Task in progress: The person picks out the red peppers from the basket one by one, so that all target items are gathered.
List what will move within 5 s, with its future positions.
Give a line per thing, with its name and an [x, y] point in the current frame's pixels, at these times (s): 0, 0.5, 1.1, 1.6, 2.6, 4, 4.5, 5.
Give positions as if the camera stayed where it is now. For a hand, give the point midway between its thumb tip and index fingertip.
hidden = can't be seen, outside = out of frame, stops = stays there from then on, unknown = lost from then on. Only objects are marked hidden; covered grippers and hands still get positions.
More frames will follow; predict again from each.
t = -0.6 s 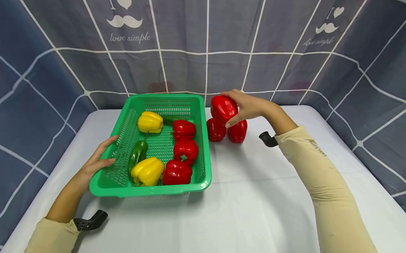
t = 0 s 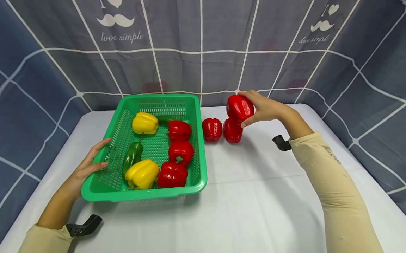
red bell pepper: [240, 109] [253, 112] [257, 117] [257, 121] [257, 127] [256, 130] [255, 130] [252, 130]
right hand: [239, 108] [254, 111] [257, 116] [258, 120] [256, 125] [259, 127] [259, 127] [257, 124]

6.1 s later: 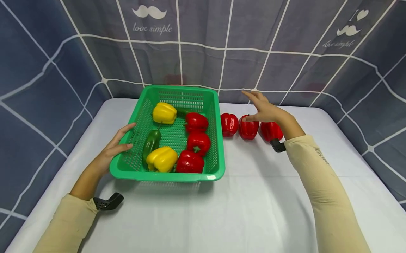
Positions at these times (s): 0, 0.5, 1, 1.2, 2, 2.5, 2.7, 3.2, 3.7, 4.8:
red bell pepper: [197, 122] [197, 122] [197, 122] [197, 122] [190, 124] [188, 120] stops
right hand: [242, 106] [202, 107] [189, 119] [190, 120] [188, 123] [186, 119] [185, 118] stops

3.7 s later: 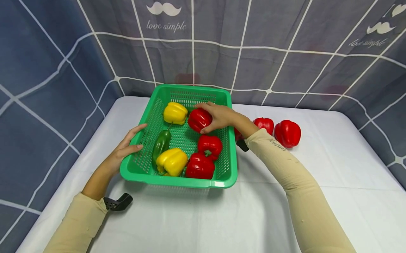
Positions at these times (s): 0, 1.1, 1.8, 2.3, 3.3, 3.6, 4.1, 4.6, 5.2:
red bell pepper: [200, 120] [199, 118] [218, 111] [246, 128] [250, 140] [247, 146] [245, 150] [245, 149] [250, 149]
right hand: [196, 119] [196, 117] [218, 111] [248, 128] [251, 143] [247, 148] [244, 151] [246, 152] [249, 149]

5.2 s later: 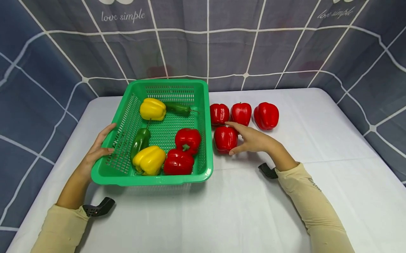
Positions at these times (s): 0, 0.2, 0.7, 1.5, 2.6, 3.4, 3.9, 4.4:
red bell pepper: [188, 140] [188, 140] [188, 140] [188, 140] [187, 133] [182, 123] [182, 121] [180, 118]
right hand: [226, 138] [223, 139] [223, 137] [228, 130] [185, 138] [181, 124] [180, 121] [178, 118]

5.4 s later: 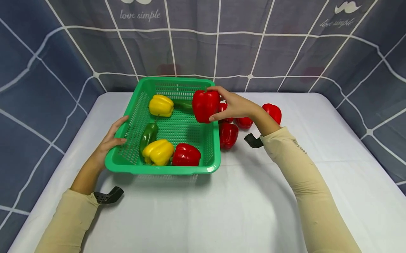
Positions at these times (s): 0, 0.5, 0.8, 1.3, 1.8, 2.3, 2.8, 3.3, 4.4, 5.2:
red bell pepper: [206, 106] [227, 104] [244, 116] [259, 124] [258, 133] [258, 132] [259, 131] [260, 129] [246, 133] [246, 133]
right hand: [207, 103] [228, 103] [243, 111] [258, 122] [254, 133] [252, 135] [252, 133] [253, 132] [258, 132] [236, 114]

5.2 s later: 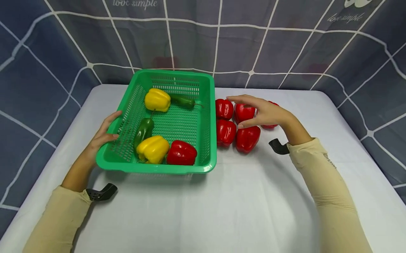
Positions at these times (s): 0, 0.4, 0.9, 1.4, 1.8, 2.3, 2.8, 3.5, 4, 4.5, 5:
red bell pepper: [181, 153] [181, 153] [181, 153] [181, 153] [180, 156] [177, 154] [175, 151] [178, 140] [186, 128] [220, 111] [249, 106]
right hand: [233, 113] [199, 119] [176, 139] [176, 154] [178, 157] [175, 156] [172, 154] [174, 141] [184, 129] [218, 112] [249, 106]

